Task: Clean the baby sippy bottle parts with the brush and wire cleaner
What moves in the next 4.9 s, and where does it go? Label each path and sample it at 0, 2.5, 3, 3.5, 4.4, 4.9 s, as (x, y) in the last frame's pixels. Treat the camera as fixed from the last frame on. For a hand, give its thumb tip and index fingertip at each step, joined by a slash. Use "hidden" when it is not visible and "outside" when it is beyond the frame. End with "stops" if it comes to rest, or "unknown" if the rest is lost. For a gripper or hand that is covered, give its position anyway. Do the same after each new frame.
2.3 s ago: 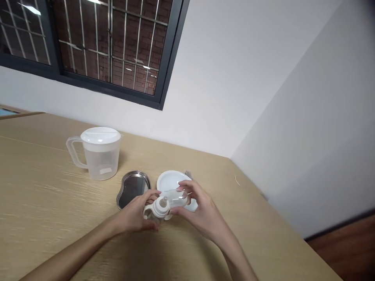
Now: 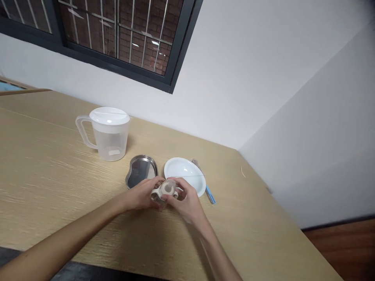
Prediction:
right hand: (163, 196)/(166, 181) (221, 174)/(219, 170) (215, 175)/(217, 188) (216, 175)/(213, 180) (213, 177)/(208, 178) (203, 189)/(206, 199)

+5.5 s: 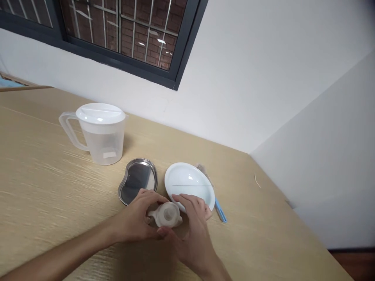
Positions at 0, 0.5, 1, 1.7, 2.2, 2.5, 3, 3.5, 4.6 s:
left hand: (164, 235)/(168, 207) (163, 237)/(168, 209) (161, 235)/(169, 206) (163, 237)/(168, 208) (165, 241)/(168, 211) (163, 239)/(164, 211) (162, 237)/(161, 211) (162, 242)/(161, 211) (164, 240)/(162, 211)
right hand: (161, 225)/(173, 198) (162, 224)/(170, 201) (163, 224)/(170, 200) (163, 225)/(170, 200) (164, 226)/(168, 203) (164, 227)/(167, 205) stops

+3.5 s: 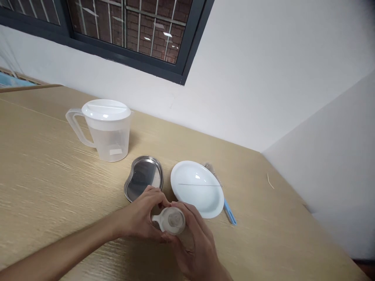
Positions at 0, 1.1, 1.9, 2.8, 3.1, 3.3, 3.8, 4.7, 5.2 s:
clear dome bottle cap: (175, 220) (175, 216) (216, 189) (204, 200) (192, 191) stops
white screw collar ring: (173, 221) (175, 217) (173, 217) (173, 216) (177, 219) (175, 216) (175, 218) (191, 209) (185, 214)
clear silicone nipple: (175, 219) (177, 215) (175, 214) (176, 213) (180, 218) (178, 214) (179, 213) (200, 203) (195, 208)
clear straw with round vent disc: hidden hidden hidden hidden hidden hidden hidden (182, 214) (175, 220)
left hand: (168, 243)/(167, 211) (170, 240)/(168, 210) (172, 244)/(171, 210) (174, 245)/(171, 211) (173, 235)/(176, 212) (174, 232)/(176, 212) (174, 244)/(178, 213) (173, 246)/(180, 200) (178, 230)/(178, 217)
right hand: (171, 232)/(174, 206) (171, 228)/(171, 206) (214, 196)/(228, 179) (197, 203)/(203, 192) (168, 226)/(181, 210) (169, 221)/(177, 207) (189, 217)/(195, 187) (194, 215)/(196, 191) (194, 222)/(191, 195)

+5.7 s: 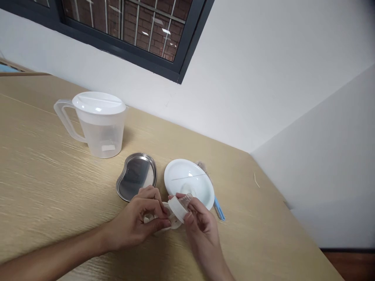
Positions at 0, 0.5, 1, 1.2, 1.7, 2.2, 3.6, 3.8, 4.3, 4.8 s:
white screw collar ring: (178, 208) (183, 202) (199, 195) (194, 191) (198, 193) (214, 214) (199, 231) (198, 231) (200, 230) (216, 210)
clear silicone nipple: (186, 201) (188, 203) (189, 204) (189, 209) hidden hidden (188, 211) (187, 211) (188, 212) (200, 202)
clear straw with round vent disc: (171, 215) (175, 214) (177, 212) (178, 214) stops
right hand: (186, 213)/(177, 196) (195, 200)/(182, 192) (213, 194)/(201, 184) (205, 190)/(198, 183) (197, 195)/(198, 185) (215, 217)/(204, 206) (193, 229)/(189, 228) (192, 229)/(189, 229) (196, 232)/(191, 230) (205, 205)/(208, 207)

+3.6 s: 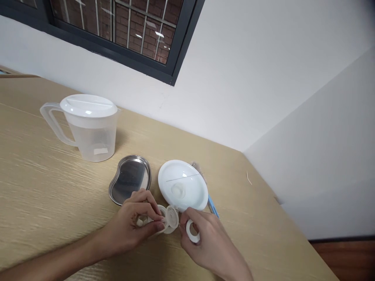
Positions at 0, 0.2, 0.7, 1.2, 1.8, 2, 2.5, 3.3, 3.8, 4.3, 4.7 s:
white screw collar ring: (193, 231) (191, 231) (194, 230) (209, 209) (214, 196) (201, 195) (196, 199) (194, 192) stops
clear silicone nipple: (179, 212) (179, 212) (179, 212) (192, 202) (185, 195) stops
clear straw with round vent disc: (171, 218) (171, 218) (171, 217) (171, 218) (171, 219) (171, 219) (171, 219) (173, 227) (177, 228) (221, 184) (206, 180)
left hand: (163, 222)/(158, 227) (162, 222)/(157, 227) (163, 222)/(158, 227) (162, 222)/(157, 229) (163, 221)/(157, 228) (163, 221)/(157, 228) (163, 222)/(158, 229) (165, 229)/(167, 228) (159, 245)/(167, 199) (160, 244)/(165, 201) (160, 236)/(162, 199)
right hand: (187, 229)/(183, 229) (186, 230)/(183, 230) (190, 233)/(185, 231) (199, 204)/(202, 206) (204, 194)/(212, 183) (194, 195)/(202, 184) (191, 196)/(197, 193) (167, 240)/(173, 214) (167, 244)/(177, 216) (218, 186)/(225, 177) (202, 178)/(208, 175)

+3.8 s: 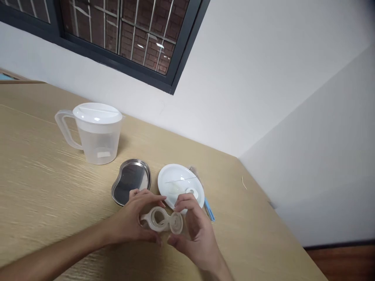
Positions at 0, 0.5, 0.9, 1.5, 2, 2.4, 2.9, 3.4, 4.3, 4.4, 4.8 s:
clear straw with round vent disc: (175, 223) (214, 185) (203, 183) (201, 184) (203, 186) (209, 189) stops
left hand: (159, 242)/(166, 200) (159, 241)/(164, 202) (159, 234)/(162, 200) (160, 233)/(164, 203) (159, 231)/(162, 201) (160, 230)/(163, 201) (155, 246)/(161, 193) (156, 240)/(161, 196) (153, 235)/(159, 202) (153, 234)/(160, 199) (152, 232)/(160, 197)
right hand: (167, 238)/(175, 213) (211, 187)/(218, 179) (199, 181)/(204, 179) (200, 182)/(205, 182) (202, 185)/(208, 186) (218, 181)/(218, 185) (172, 217)/(175, 201) (174, 221)/(173, 221) (173, 223)/(173, 220) (170, 228)/(172, 208) (155, 229)/(159, 208)

